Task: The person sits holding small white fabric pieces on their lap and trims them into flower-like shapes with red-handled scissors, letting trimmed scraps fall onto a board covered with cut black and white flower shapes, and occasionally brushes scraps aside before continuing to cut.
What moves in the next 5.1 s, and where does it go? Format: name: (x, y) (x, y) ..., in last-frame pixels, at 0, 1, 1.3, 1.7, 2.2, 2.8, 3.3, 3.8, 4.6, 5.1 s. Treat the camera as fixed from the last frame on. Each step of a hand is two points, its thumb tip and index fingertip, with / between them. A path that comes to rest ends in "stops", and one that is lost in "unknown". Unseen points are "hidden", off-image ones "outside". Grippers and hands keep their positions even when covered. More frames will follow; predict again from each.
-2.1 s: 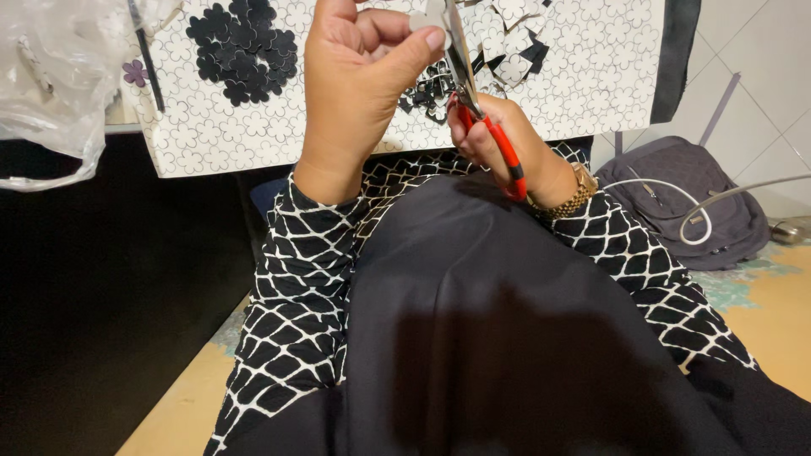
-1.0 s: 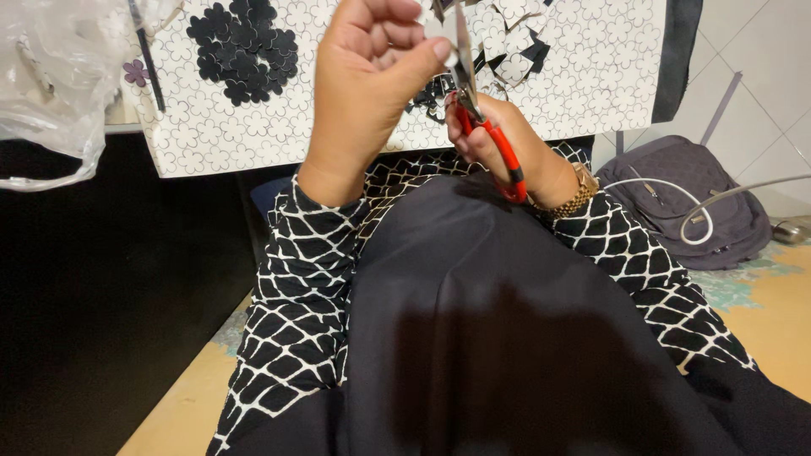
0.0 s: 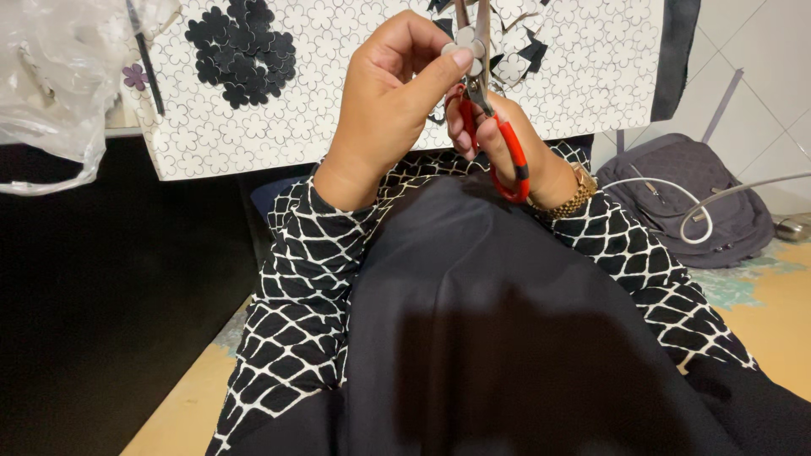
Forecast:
red-handled scissors: (479, 99) (475, 89) (454, 114) (443, 50) (436, 17) (540, 110) (614, 66) outside outside outside
small white-backed fabric flower: (464, 52) (450, 28) (420, 55) outside outside (229, 66) hidden hidden hidden hidden
left hand: (463, 58)/(453, 63) (443, 34)/(437, 41) (418, 45)/(413, 48) outside outside (242, 68)/(241, 68) (357, 52)/(316, 24) outside outside outside
right hand: (493, 124)/(441, 103) (479, 113)/(461, 129) (459, 132)/(449, 145) (432, 76)/(434, 102) (439, 30)/(436, 71) (536, 124)/(519, 139) (607, 83)/(584, 97) outside/(714, 18) outside outside

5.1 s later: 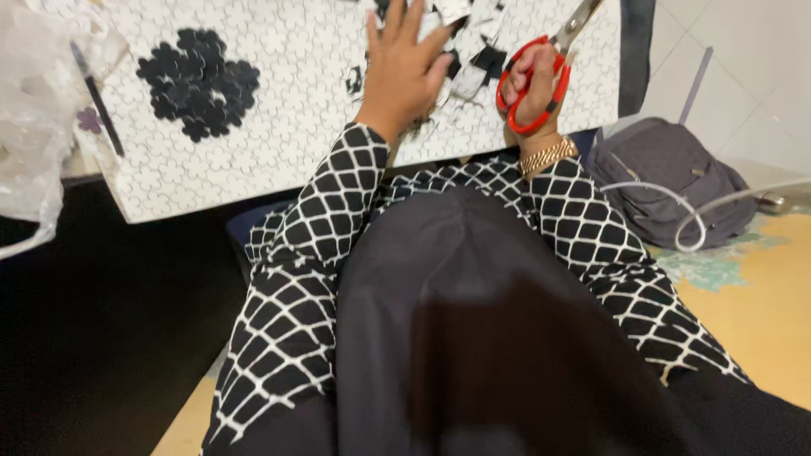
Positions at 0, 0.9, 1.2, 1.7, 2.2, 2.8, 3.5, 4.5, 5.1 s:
red-handled scissors: (555, 48) (551, 83) (537, 86) (520, 89) (507, 88) (506, 101) (499, 103) (492, 104) (482, 107)
left hand: (451, 57)/(454, 27) (417, 69)/(417, 30) (422, 89)/(409, 36) (407, 81)/(376, 28) (434, 119)/(436, 73) (382, 82)/(382, 49) (409, 118)/(389, 102) (317, 85)/(313, 69) (309, 125)/(307, 112)
right hand: (551, 36)/(525, 59) (541, 66)/(519, 89) (525, 71)/(504, 94) (507, 74)/(487, 95) (495, 73)/(477, 94) (488, 85)/(472, 106) (481, 92)/(468, 111) (475, 94)/(463, 112) (467, 100)/(454, 114)

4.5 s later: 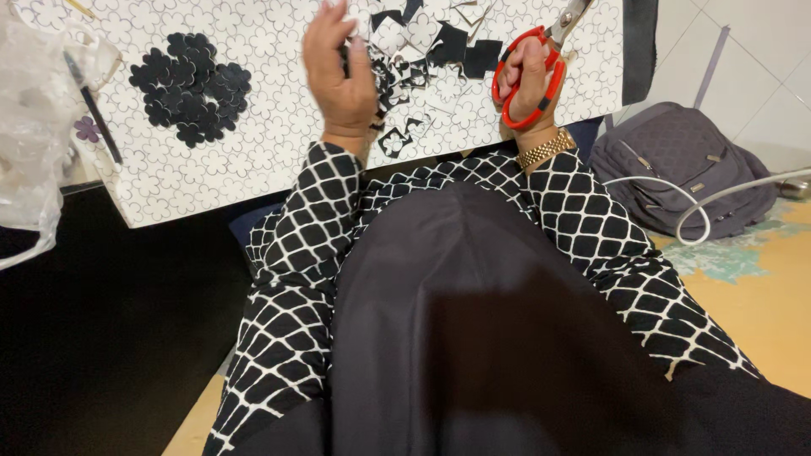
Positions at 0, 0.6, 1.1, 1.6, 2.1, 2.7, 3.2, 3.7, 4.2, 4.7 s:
red-handled scissors: (553, 41) (541, 45) (537, 48) (533, 47) (534, 45) (537, 39) (538, 36) (537, 32) outside outside
white fabric square with flower outline: hidden hidden hidden hidden hidden hidden hidden (340, 42) outside outside
left hand: (364, 29)/(361, 11) (351, 81)/(350, 66) (360, 81)/(350, 66) (344, 29)/outside (346, 39)/(327, 9) (352, 28)/(331, 4) (355, 30)/(334, 14) (349, 34)/(336, 34) outside (339, 2)/outside
right hand: (536, 29)/(518, 54) (526, 36)/(507, 58) (520, 37)/(504, 61) (515, 36)/(499, 60) (514, 35)/(500, 61) (518, 25)/(503, 53) (517, 25)/(502, 54) (512, 20)/(496, 50) outside outside

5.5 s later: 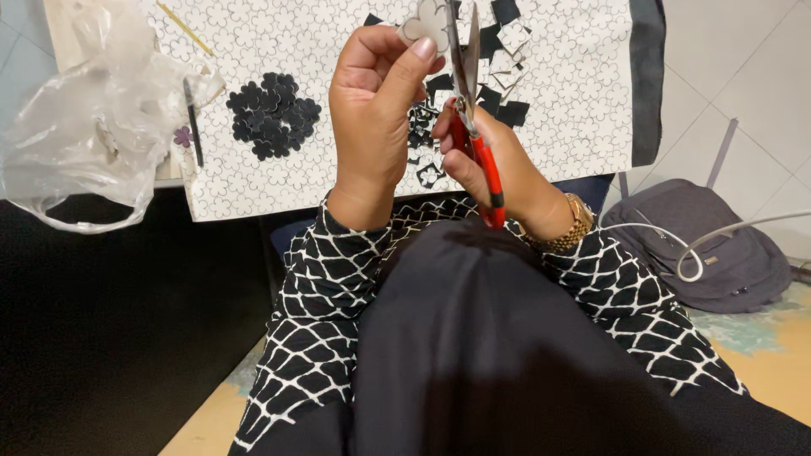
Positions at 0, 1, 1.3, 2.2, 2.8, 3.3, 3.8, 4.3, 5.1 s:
red-handled scissors: (466, 117) (468, 116) (474, 116) (473, 117) (463, 118) (461, 120) (460, 120) (457, 125) (452, 127)
white fabric square with flower outline: (428, 25) (436, 47) (444, 46) (438, 44) (421, 43) (414, 43) stops
left hand: (419, 49)/(412, 48) (438, 68)/(420, 78) (446, 67)/(427, 78) (440, 64)/(422, 75) (420, 61)/(408, 59) (412, 59)/(398, 52) (411, 58)/(396, 56) (410, 68)/(393, 59) (396, 60)/(381, 52)
right hand: (442, 160)/(439, 132) (469, 152)/(436, 135) (474, 148)/(447, 142) (475, 141)/(451, 142) (464, 141)/(455, 155) (463, 142)/(454, 159) (462, 143)/(450, 157) (464, 147)/(447, 162) (456, 154)/(452, 168)

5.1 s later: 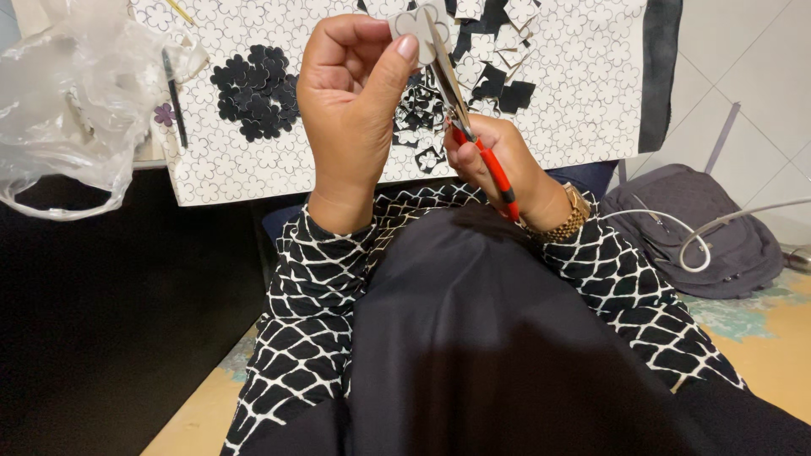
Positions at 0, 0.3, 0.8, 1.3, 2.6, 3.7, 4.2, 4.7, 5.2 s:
white fabric square with flower outline: (421, 30) (430, 35) (432, 37) (431, 35) (445, 59) (451, 64) (458, 57) (449, 57) (439, 57)
left hand: (404, 46)/(387, 36) (417, 50)/(401, 39) (420, 53)/(401, 38) (412, 47)/(398, 32) (436, 69)/(426, 52) (446, 74)/(428, 82) (455, 68)/(438, 78) (445, 64)/(434, 70) (432, 60)/(424, 63)
right hand: (466, 149)/(458, 161) (472, 147)/(441, 148) (474, 145)/(448, 153) (469, 146)/(455, 159) (486, 150)/(434, 134) (478, 145)/(434, 132) (468, 141)/(446, 145) (467, 139)/(446, 141) (465, 138)/(448, 152)

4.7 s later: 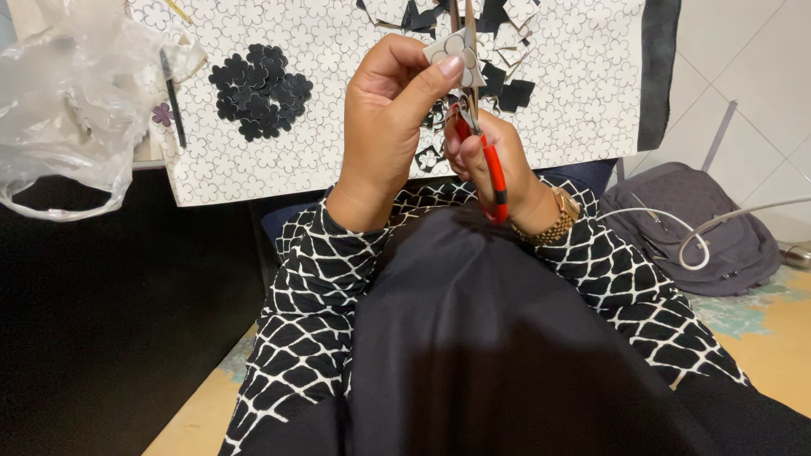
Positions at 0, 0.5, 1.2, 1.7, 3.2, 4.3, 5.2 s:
red-handled scissors: (470, 117) (465, 116) (459, 115) (455, 114) (457, 114) (451, 119) (449, 123)
white fabric square with flower outline: (454, 60) (444, 60) (425, 57) (424, 53) (424, 54) (408, 53) (403, 58)
left hand: (450, 67)/(438, 73) (436, 63)/(428, 66) (415, 53)/(413, 55) (423, 58)/(415, 50) (422, 54)/(417, 55) (411, 58)/(392, 23) (409, 64)/(383, 28)
right hand: (472, 142)/(450, 143) (469, 141)/(452, 153) (462, 146)/(450, 159) (466, 144)/(441, 155) (469, 141)/(439, 147) (461, 149)/(441, 157) (455, 152)/(446, 161)

